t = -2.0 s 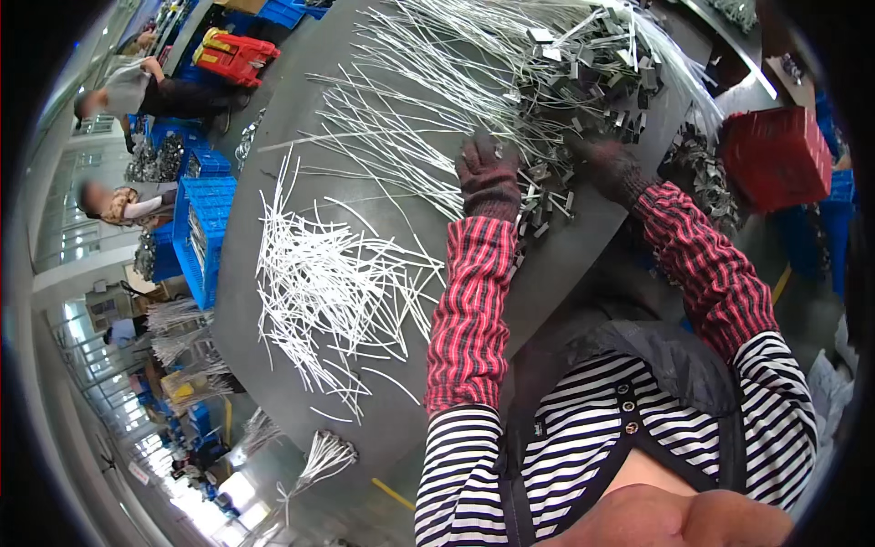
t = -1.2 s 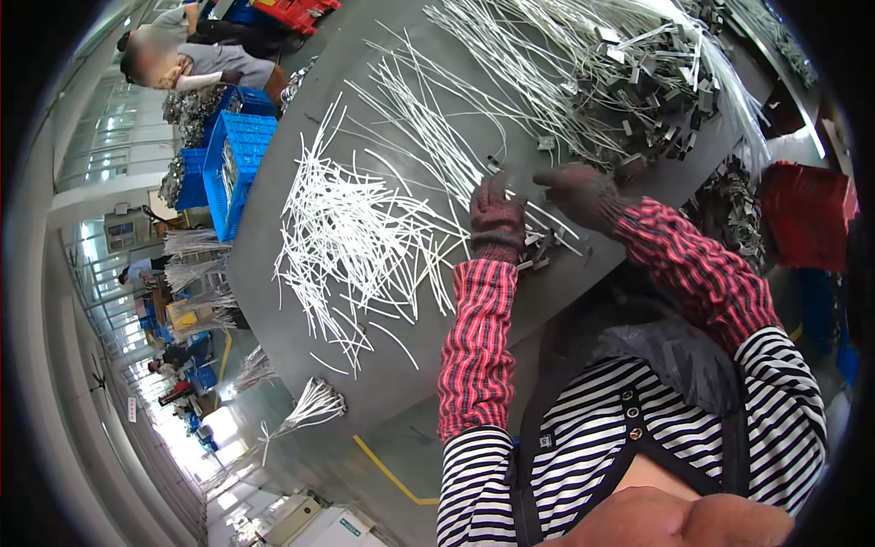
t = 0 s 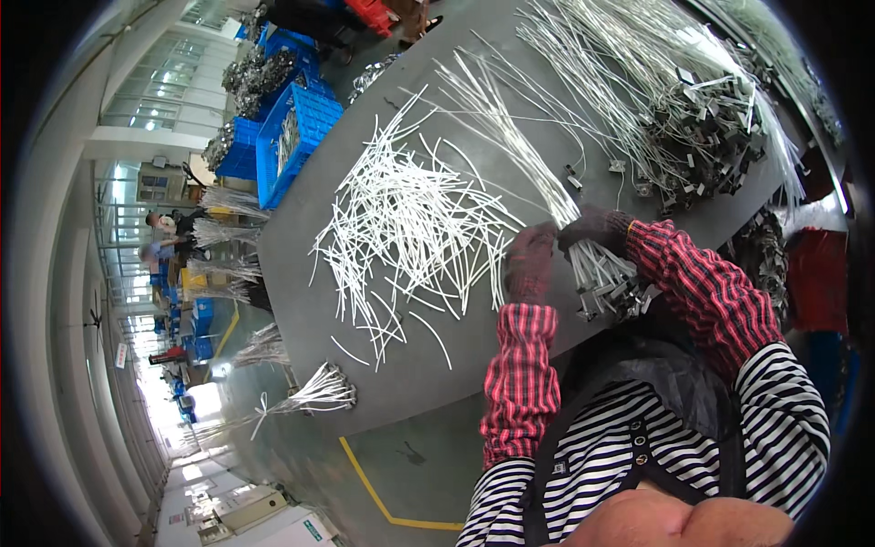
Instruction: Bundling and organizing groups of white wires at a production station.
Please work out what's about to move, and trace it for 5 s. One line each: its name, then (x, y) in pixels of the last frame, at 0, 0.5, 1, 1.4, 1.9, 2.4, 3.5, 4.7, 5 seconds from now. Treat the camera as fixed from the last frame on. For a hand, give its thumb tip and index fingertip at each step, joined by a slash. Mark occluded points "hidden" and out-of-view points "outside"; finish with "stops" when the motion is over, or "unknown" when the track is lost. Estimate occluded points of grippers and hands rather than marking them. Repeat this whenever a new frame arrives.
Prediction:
bundle of long wires with white sleeves and metal clips: (544, 185) (483, 220) (459, 255) (535, 195) (543, 189) (539, 208) (573, 214) (552, 235) (551, 238)
left hand: (548, 229)/(548, 238) (516, 213)/(522, 225) (514, 236)/(473, 208) (554, 127)/(523, 90) (580, 161)/(528, 96) (522, 139)/(482, 112) (563, 168)/(556, 173) (521, 192)/(542, 220) (516, 186)/(516, 181)
right hand: (570, 252)/(561, 247) (607, 163)/(602, 144) (597, 294)/(536, 221) (523, 235)/(495, 169) (503, 212)/(492, 183) (582, 190)/(559, 146) (584, 252)/(571, 238) (597, 266)/(590, 234) (578, 252)/(584, 239)

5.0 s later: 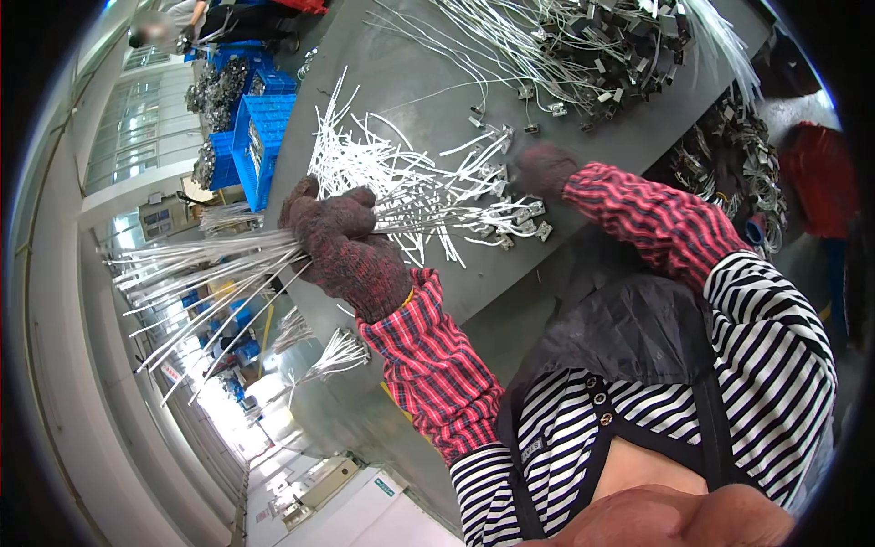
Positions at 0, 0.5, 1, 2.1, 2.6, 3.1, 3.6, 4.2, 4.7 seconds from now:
bundle of long wires with white sleeves and metal clips: (376, 227) (360, 226) (360, 214) (382, 309) (416, 280) (420, 269) (425, 264) (344, 273) (405, 270)
left hand: (321, 206)/(334, 193) (309, 203)/(292, 182) (346, 179)/(318, 163) (237, 381)/(287, 379) (304, 323)/(350, 305) (315, 329)/(367, 304) (336, 317)/(357, 295) (291, 230)/(316, 212) (298, 298)/(354, 286)
right hand: (517, 186)/(525, 170) (527, 182)/(526, 171) (535, 166)/(525, 147) (521, 182)/(503, 166) (514, 198)/(504, 195) (542, 169)/(533, 155) (535, 178)/(522, 162) (475, 233)/(424, 168) (395, 290)/(407, 276)

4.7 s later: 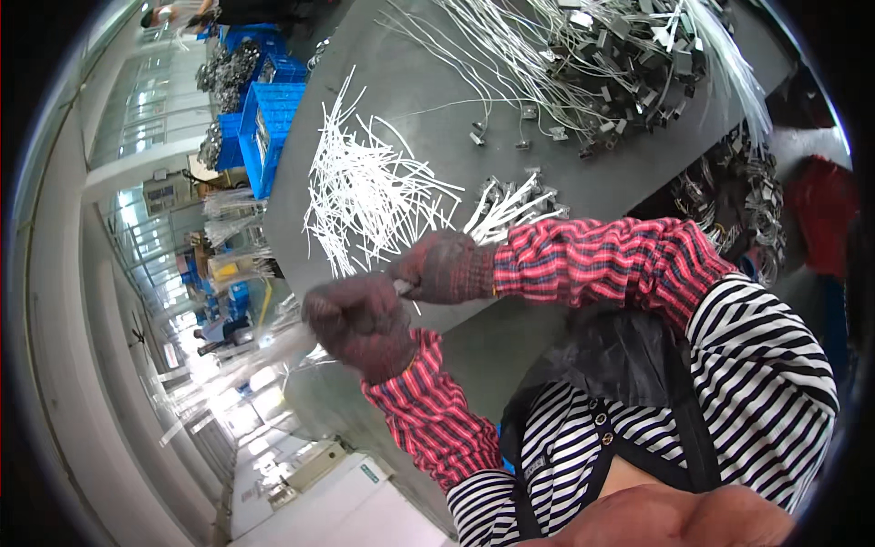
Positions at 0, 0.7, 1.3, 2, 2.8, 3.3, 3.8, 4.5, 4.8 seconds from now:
bundle of long wires with white sleeves and metal clips: (403, 284) (500, 296) (531, 290) (530, 315) (540, 327) (549, 323) (545, 328) (543, 313) (547, 321)
white plastic tie strip: hidden hidden hidden hidden (554, 326) (515, 332) (585, 244) (526, 304) (519, 329)
left hand: (310, 310)/(357, 302) (493, 376)/(493, 373) (544, 336)/(551, 324) (546, 349)/(550, 345) (535, 338)/(550, 338) (539, 334)/(537, 320) (532, 337)/(539, 317) (536, 335)/(535, 313) (553, 337)/(539, 316)
right hand: (394, 299)/(405, 285) (483, 331)/(481, 325) (555, 306)/(540, 302) (643, 98)/(647, 94) (568, 318)/(572, 317) (560, 293)/(559, 282) (600, 246)/(599, 234) (530, 291)/(527, 286) (505, 323)/(497, 313)

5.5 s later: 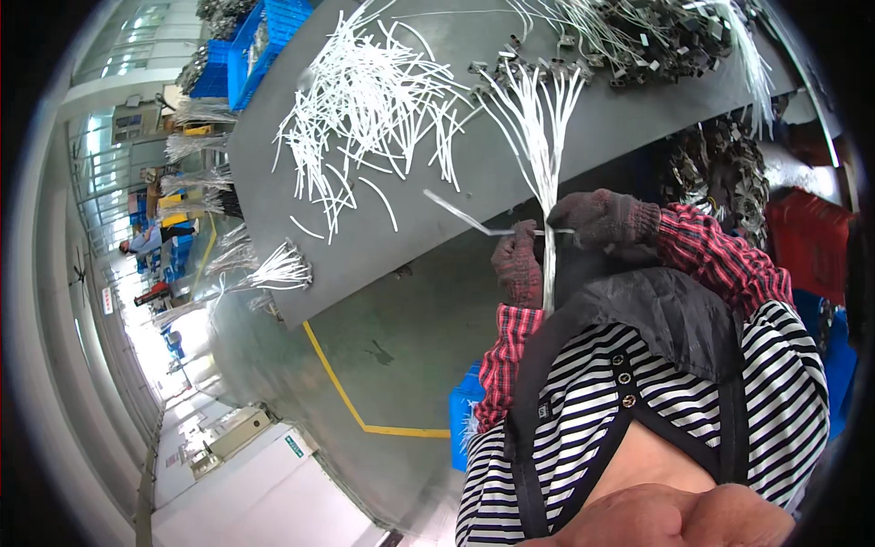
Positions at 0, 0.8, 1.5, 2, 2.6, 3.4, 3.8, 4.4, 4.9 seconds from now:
bundle of long wires with white sleeves and metal clips: (550, 232) (530, 229) (537, 223) (540, 235) (541, 245) (535, 230) (531, 219) (528, 230) (509, 258)
white plastic tie strip: (533, 232) (540, 201) (564, 215) (547, 224) (547, 235) hidden hidden (538, 219) hidden
left hand: (525, 226)/(537, 232) (516, 224)/(503, 209) (532, 224)/(518, 205) (511, 232)/(507, 222) (511, 239)/(518, 247) (538, 221)/(534, 212) (529, 213)/(536, 205) (515, 218)/(512, 222) (399, 271)/(409, 266)
right hand: (582, 238)/(570, 233) (540, 214)/(536, 220) (553, 203)/(547, 195) (577, 216)/(566, 212) (554, 235)/(554, 228) (550, 233)/(539, 222) (545, 221)/(533, 207) (546, 223)/(534, 215) (513, 222)/(504, 221)

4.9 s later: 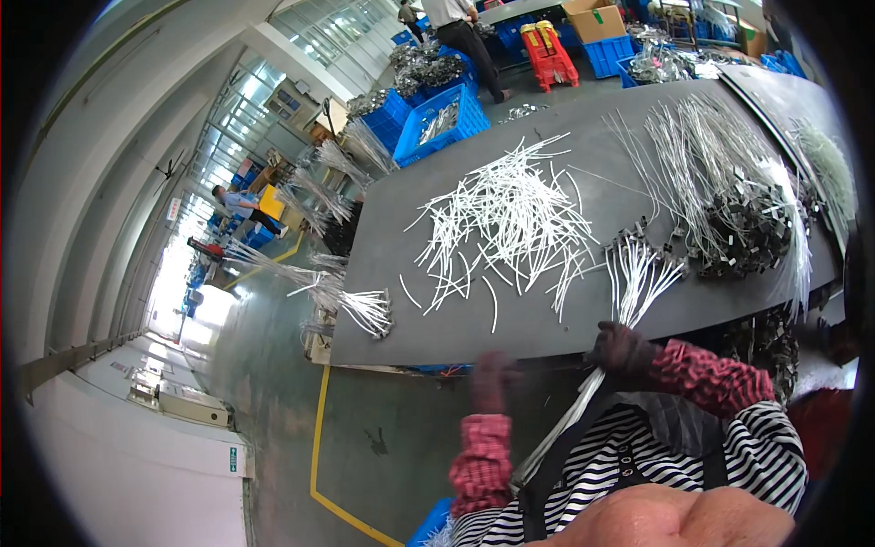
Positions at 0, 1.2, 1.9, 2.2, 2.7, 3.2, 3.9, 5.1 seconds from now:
bundle of long wires with white sleeves and metal clips: (602, 369) (538, 227) (292, 218) (317, 238) stops
bunch of short white wire sleeves: hidden hidden hidden hidden hidden (530, 238) (481, 224) (498, 190)
left hand: (496, 357)/(504, 357) (528, 162)/(523, 163) (292, 199)/(294, 207) (313, 236)/(310, 232) (476, 244)/(466, 248) (543, 255)/(511, 254) (463, 238)/(457, 236) (455, 250)/(454, 256)
right hand: (599, 358)/(592, 354) (579, 224)/(570, 185) (632, 275)/(634, 269) (616, 280)/(619, 274) (597, 283)/(603, 281) (537, 269)/(541, 256) (559, 262)/(563, 259) (486, 180)/(488, 201)

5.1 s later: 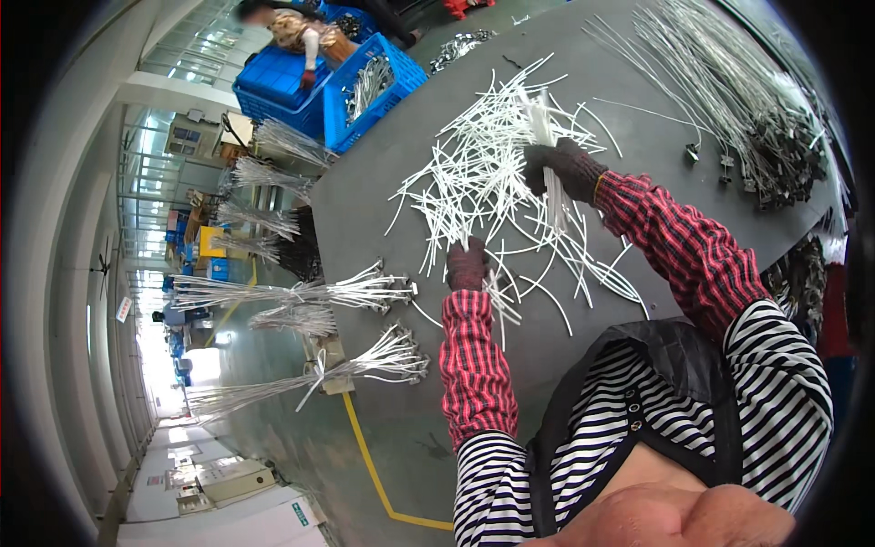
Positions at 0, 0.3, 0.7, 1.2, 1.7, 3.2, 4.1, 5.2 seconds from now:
bunch of short white wire sleeves: (548, 164) (536, 201) (564, 212) (560, 228) (580, 273) (555, 275) (581, 233) (711, 246)
left hand: (483, 239)/(479, 245) (477, 196)/(500, 194) (454, 201)/(467, 198) (570, 225)/(567, 221) (592, 274)/(598, 263) (544, 259)/(554, 258) (563, 222)/(570, 214) (723, 258)/(724, 253)
right hand: (529, 154)/(537, 180) (522, 210)/(540, 226) (553, 223)/(565, 233) (539, 215)/(553, 226) (556, 222)/(539, 216) (589, 205)/(568, 209) (646, 191)/(614, 191) (724, 199)/(700, 188)

